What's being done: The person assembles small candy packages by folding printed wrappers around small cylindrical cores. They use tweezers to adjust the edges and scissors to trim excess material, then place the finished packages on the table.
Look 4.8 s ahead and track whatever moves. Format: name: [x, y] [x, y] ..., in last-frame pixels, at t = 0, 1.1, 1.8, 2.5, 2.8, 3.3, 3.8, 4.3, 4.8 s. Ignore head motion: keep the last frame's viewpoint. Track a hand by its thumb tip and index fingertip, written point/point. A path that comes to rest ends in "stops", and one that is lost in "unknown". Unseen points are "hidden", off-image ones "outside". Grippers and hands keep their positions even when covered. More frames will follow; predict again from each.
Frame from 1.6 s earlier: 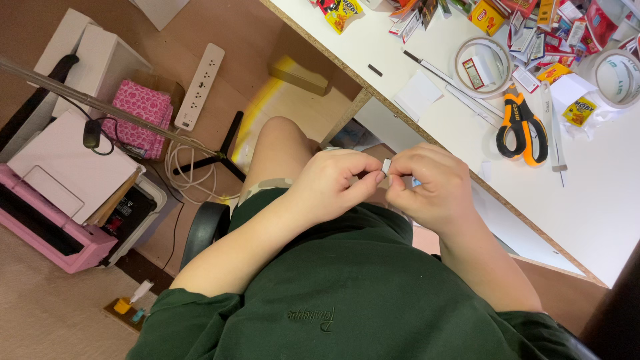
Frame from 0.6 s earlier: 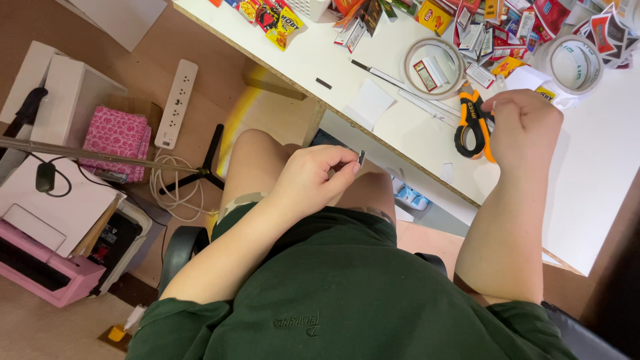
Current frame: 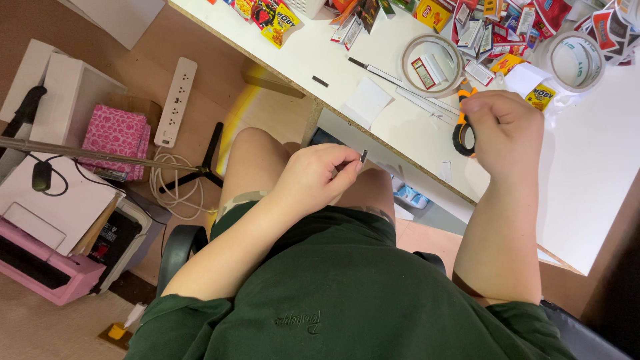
small black strip: [364, 156] [366, 166] [365, 168] [367, 170] [371, 171] [379, 165] [381, 114] [370, 107] [366, 109]
left hand: [354, 163]/[350, 174] [357, 174]/[352, 183] [357, 176]/[354, 181] [359, 179]/[351, 187] [361, 177]/[362, 176] [367, 166]/[358, 147] [358, 154]/[361, 123] [338, 149]/[354, 123] [341, 152]/[362, 125]
right hand: [476, 106]/[464, 108] [490, 135]/[468, 143] [461, 164]/[457, 166] [469, 153]/[457, 148] [399, 169]/[396, 160] [393, 162]/[386, 161] [391, 113]/[390, 107] [380, 109]/[380, 104] [372, 113]/[377, 107]

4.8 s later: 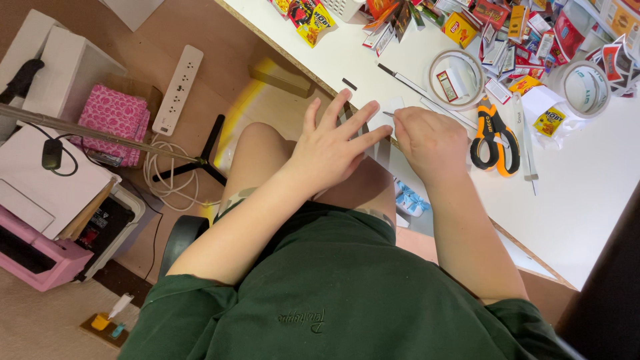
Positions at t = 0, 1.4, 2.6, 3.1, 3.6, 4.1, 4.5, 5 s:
left hand: [360, 154]/[385, 129] [339, 148]/[369, 121] [341, 148]/[369, 123] [340, 147]/[369, 123] [340, 147]/[370, 121] [359, 126]/[380, 107] [357, 126]/[379, 108] [355, 131]/[379, 109]
right hand: [395, 118]/[400, 113] [395, 123]/[391, 123] [398, 134]/[392, 129] [394, 118]/[388, 107] [387, 124]/[386, 119] [389, 128]/[390, 121] [389, 130]/[391, 113] [399, 123]/[397, 115]

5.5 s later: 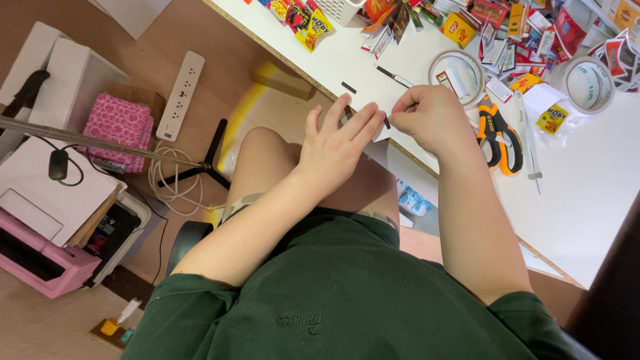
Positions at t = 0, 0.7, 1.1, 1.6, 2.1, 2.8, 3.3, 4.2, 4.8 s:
left hand: [352, 134]/[379, 113] [355, 135]/[378, 112] [349, 138]/[377, 114] [354, 152]/[380, 130] [368, 144]/[359, 126] [382, 146]/[382, 149] [383, 144]/[380, 149] [369, 116]/[365, 132] [373, 113]/[369, 108]
right hand: [397, 124]/[395, 118] [400, 130]/[398, 115] [392, 132]/[397, 116] [383, 115]/[397, 112] [396, 133]/[395, 130] [395, 139]/[395, 136] [397, 140]/[396, 138] [447, 119]/[453, 112] [397, 134]/[396, 130]

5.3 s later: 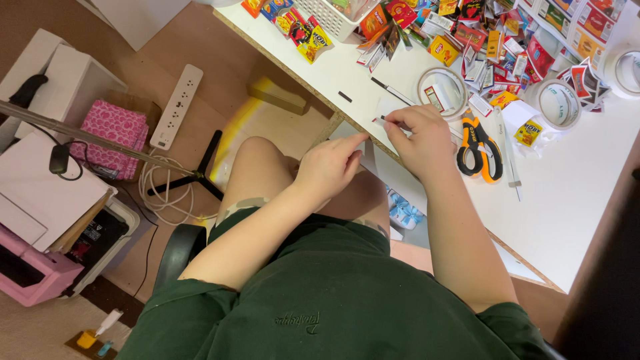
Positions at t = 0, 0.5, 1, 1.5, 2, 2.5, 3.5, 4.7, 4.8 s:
red and white printed paper wrapper: [385, 112] [383, 117] [382, 116] [379, 118] [379, 119] [384, 124] [382, 134] [372, 135] [373, 136]
left hand: [359, 154]/[366, 137] [361, 155]/[372, 133] [363, 154]/[374, 128] [363, 152]/[374, 128] [359, 148]/[371, 125] [371, 132]/[374, 135] [371, 148]/[378, 144] [356, 135]/[359, 139] [354, 135]/[357, 137]
right hand: [389, 123]/[387, 120] [386, 120]/[387, 128] [390, 122]/[388, 122] [390, 122]/[387, 120] [389, 122]/[386, 120] [385, 139]/[389, 128] [379, 142]/[379, 139] [443, 137]/[438, 135] [460, 132]/[452, 129]

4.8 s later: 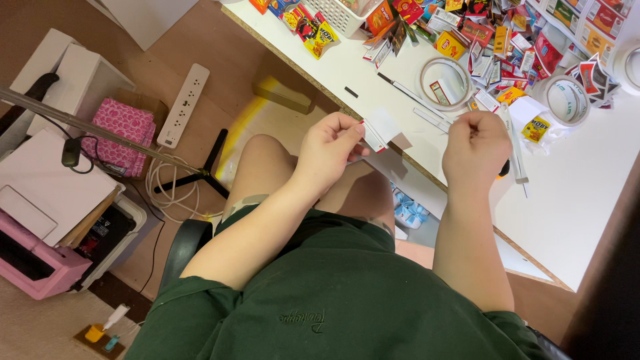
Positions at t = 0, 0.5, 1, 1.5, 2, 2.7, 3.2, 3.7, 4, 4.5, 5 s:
red and white printed paper wrapper: [380, 130] [383, 132] [378, 137] [378, 145] [381, 143] [379, 145] [378, 144] [383, 142] stops
left hand: [361, 128]/[364, 131] [364, 129]/[367, 129] [368, 134]/[369, 137] [369, 136]/[375, 134] [371, 140]/[379, 138] [373, 134]/[378, 137] [367, 135]/[371, 125] [371, 140]/[370, 135] [374, 142]/[371, 142] [379, 148]/[374, 146] [375, 145]/[368, 135]
right hand: [467, 126]/[459, 124] [429, 122]/[431, 115] [388, 135]/[389, 129] [382, 146]/[385, 141] [389, 143]/[387, 133] [387, 146]/[379, 138] [388, 148]/[395, 140] [397, 143]/[403, 134] [391, 143]/[399, 135] [392, 143]/[400, 136] [381, 148]/[397, 137]

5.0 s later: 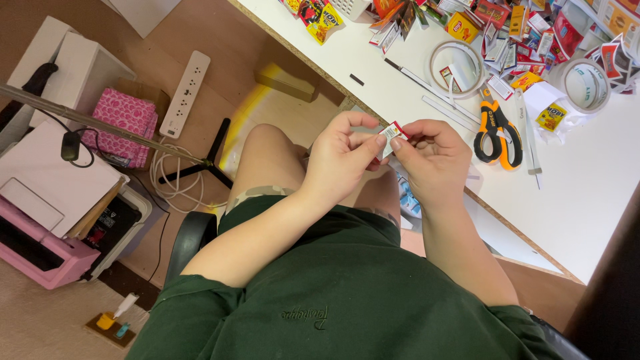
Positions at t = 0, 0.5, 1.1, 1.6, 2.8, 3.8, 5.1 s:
red and white printed paper wrapper: [392, 138] [394, 145] [389, 156] [378, 132] [374, 141] [374, 143] [441, 150]
left hand: [382, 137]/[376, 126] [382, 146]/[382, 117] [380, 154]/[385, 120] [354, 120]/[361, 117] [359, 128]/[363, 125] [362, 129]/[364, 119] [435, 135]/[433, 127]
right hand: [389, 140]/[406, 128] [406, 129]/[419, 120] [399, 132]/[393, 139] [389, 138]/[397, 136] [387, 140]/[387, 143] [378, 156]/[382, 152] [525, 124]/[538, 119]

